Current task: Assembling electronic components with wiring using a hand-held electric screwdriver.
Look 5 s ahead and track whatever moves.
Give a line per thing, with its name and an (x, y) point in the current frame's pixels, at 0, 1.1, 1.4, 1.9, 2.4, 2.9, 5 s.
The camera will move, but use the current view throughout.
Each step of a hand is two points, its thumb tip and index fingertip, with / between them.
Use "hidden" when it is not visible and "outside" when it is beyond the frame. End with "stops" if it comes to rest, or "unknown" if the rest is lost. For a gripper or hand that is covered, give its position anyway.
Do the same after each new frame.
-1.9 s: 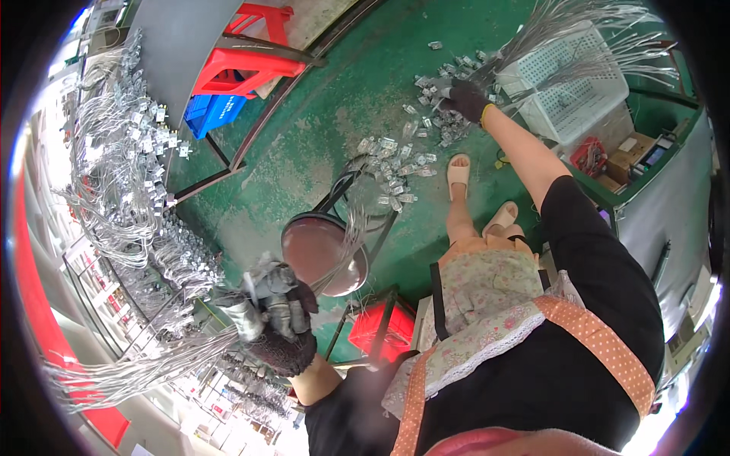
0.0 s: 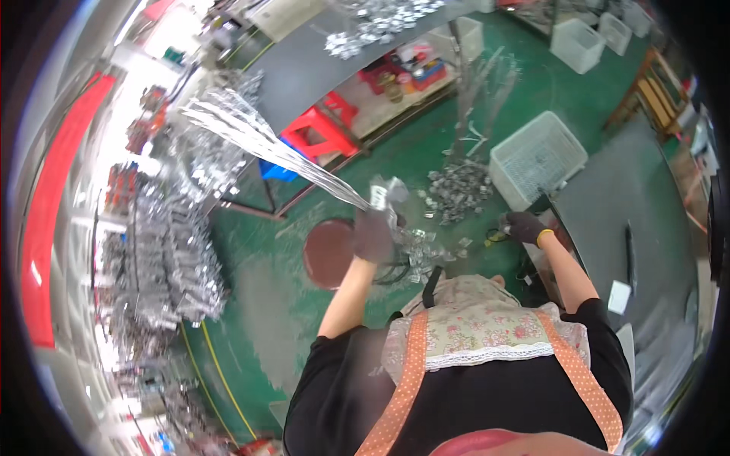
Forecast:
bundle of silver wires with metal components: (371, 211) (500, 249) (511, 247) (517, 254) (537, 298) (542, 268) (549, 168)
left hand: (386, 194)/(385, 185) (500, 292)/(500, 284) (508, 291)/(511, 283) (501, 291)/(503, 281) (549, 357)/(562, 353) (503, 280)/(509, 273) (572, 152)/(578, 145)
right hand: (503, 227)/(503, 219) (528, 253)/(536, 236) (542, 247)/(552, 229) (515, 294)/(526, 280) (504, 280)/(513, 272) (539, 295)/(553, 286) (670, 249)/(672, 246)

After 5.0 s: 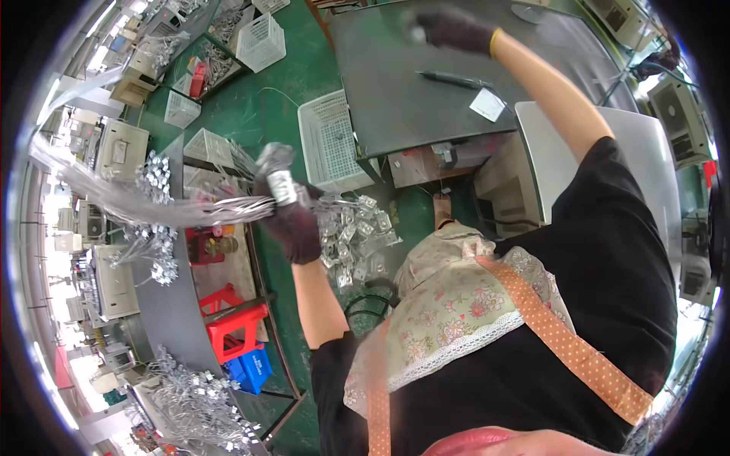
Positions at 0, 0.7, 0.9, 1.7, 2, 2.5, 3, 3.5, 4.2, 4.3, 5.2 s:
bundle of silver wires with metal components: (291, 207) (345, 58) (384, 48) (357, 52) stops
dark gray electric screwdriver: (454, 80) (421, 118) (418, 129) (403, 99) (416, 107) (440, 93) (475, 54) (437, 83) (436, 100) (431, 92) (434, 89)
left hand: (279, 177)/(276, 163) (365, 49)/(363, 43) (424, 50)/(408, 41) (394, 132)/(392, 131) (408, 140)/(399, 130) (417, 140)/(418, 120) (367, 120)/(371, 122) (392, 150)/(386, 135) (400, 142)/(392, 131) (402, 140)/(392, 124) (401, 138)/(391, 121)
right hand: (426, 40)/(425, 35) (424, 125)/(424, 119) (415, 133)/(416, 129) (410, 101)/(406, 84) (403, 109)/(398, 113) (443, 78)/(433, 80) (475, 27)/(451, 26) (399, 94)/(410, 79) (404, 109)/(413, 94) (399, 99)/(410, 88) (405, 98)/(411, 87)

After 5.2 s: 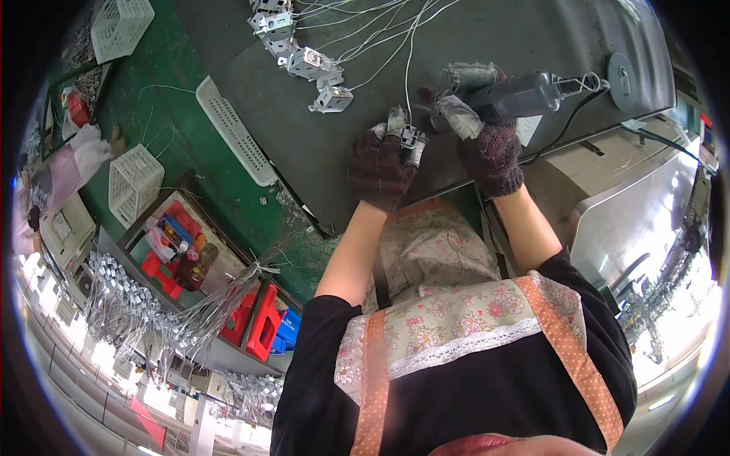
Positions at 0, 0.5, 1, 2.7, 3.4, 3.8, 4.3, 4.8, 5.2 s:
dark gray electric screwdriver: (505, 101) (482, 90) (518, 127) (507, 71) (530, 132) (497, 120) (505, 96) (513, 88) (504, 83)
left hand: (416, 142)/(399, 114) (358, 133)/(316, 118) (371, 125)/(386, 122) (347, 105)/(302, 80) (359, 125)/(378, 122) (368, 127)/(377, 123) (375, 138)/(382, 132) (382, 113)/(363, 84) (400, 116)/(393, 102)
right hand: (443, 107)/(456, 78) (426, 99)/(435, 78) (469, 120)/(459, 101) (472, 76)/(473, 57) (440, 122)/(440, 97) (420, 123)/(417, 97) (434, 102)/(433, 73) (466, 90)/(472, 75) (459, 90)/(465, 73)

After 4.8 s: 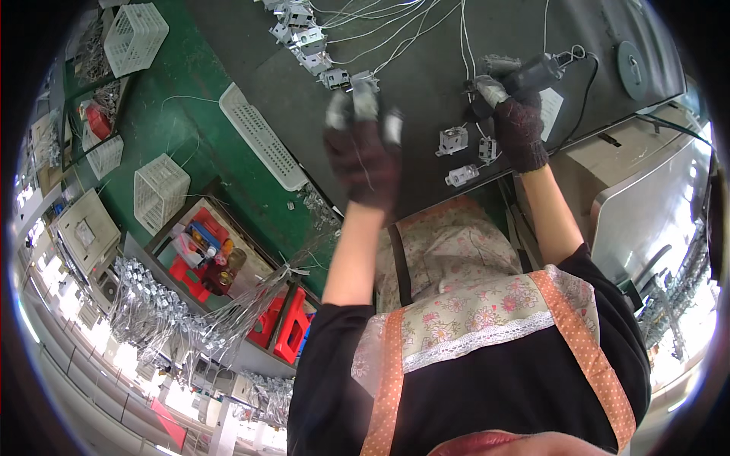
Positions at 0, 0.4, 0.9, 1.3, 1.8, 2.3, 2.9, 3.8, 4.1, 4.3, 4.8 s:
dark gray electric screwdriver: (520, 82) (511, 79) (534, 98) (538, 121) (525, 119) (537, 77) (516, 94) (494, 110) (510, 84) (488, 72) (498, 69)
left hand: (395, 118)/(372, 91) (412, 120)/(404, 106) (404, 112)/(405, 97) (408, 122)/(421, 120) (406, 122)/(417, 122) (440, 152)/(430, 128) (402, 136)/(386, 124) (413, 142)/(396, 129) (427, 142)/(409, 129) (466, 173)/(458, 146) (378, 100)/(356, 95)
right hand: (474, 89)/(478, 73) (467, 89)/(472, 72) (488, 107)/(485, 95) (471, 121)/(479, 87) (452, 121)/(465, 94) (461, 88)/(467, 56) (453, 101)/(459, 79) (431, 118)/(436, 93) (441, 93)/(448, 72) (445, 92)/(456, 58) (456, 84)/(461, 62)

